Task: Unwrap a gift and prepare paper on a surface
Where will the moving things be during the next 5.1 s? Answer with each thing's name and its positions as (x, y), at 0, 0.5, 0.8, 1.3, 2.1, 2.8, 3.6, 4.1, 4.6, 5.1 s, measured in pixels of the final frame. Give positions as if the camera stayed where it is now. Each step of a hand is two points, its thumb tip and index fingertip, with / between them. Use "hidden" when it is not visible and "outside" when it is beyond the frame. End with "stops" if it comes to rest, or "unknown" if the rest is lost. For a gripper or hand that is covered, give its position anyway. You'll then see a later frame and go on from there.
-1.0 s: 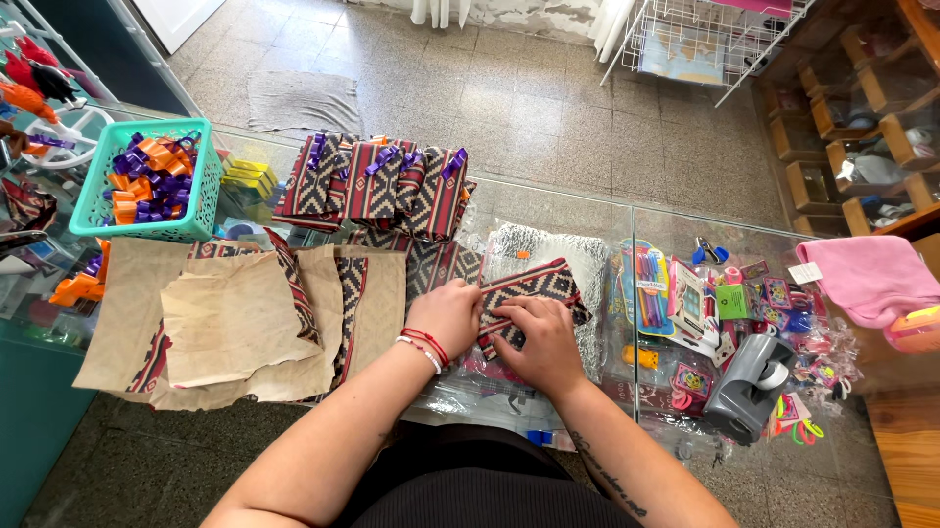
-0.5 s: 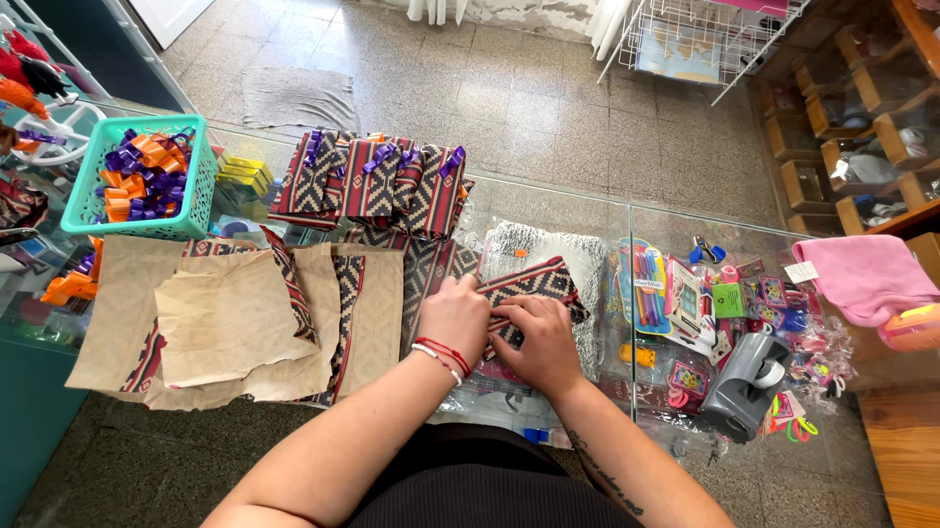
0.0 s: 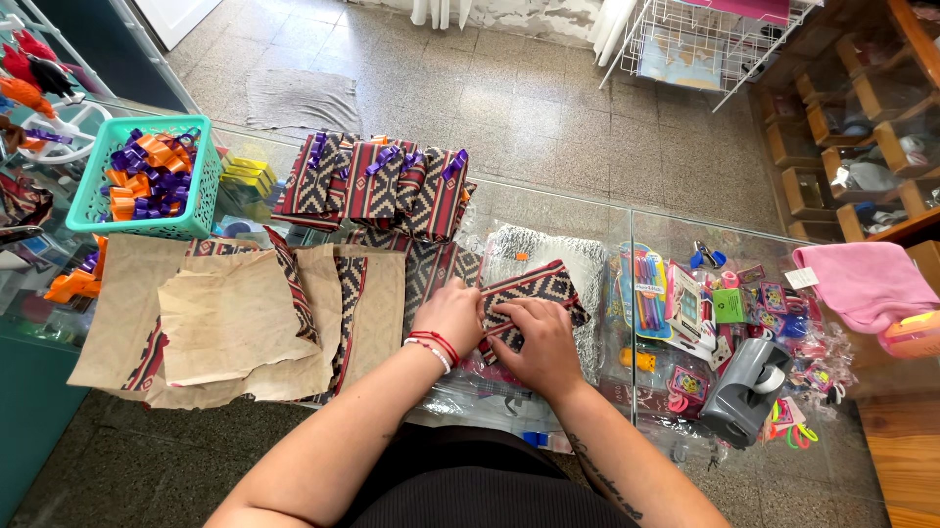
left hand: (481, 315)/(475, 318) (483, 315)/(479, 318) (484, 318)/(480, 318) (486, 327)/(481, 326) (488, 332)/(485, 330) (503, 326)/(512, 299) (473, 303)/(480, 305) (457, 317)/(472, 320) (526, 347)/(512, 344) (537, 360)/(519, 348)
right hand: (490, 339)/(494, 311) (489, 342)/(494, 308) (488, 343)/(492, 304) (497, 338)/(492, 321) (497, 336)/(496, 334) (506, 330)/(507, 325) (506, 357)/(509, 353) (505, 370)/(501, 370) (529, 379)/(532, 377) (538, 375)/(553, 386)

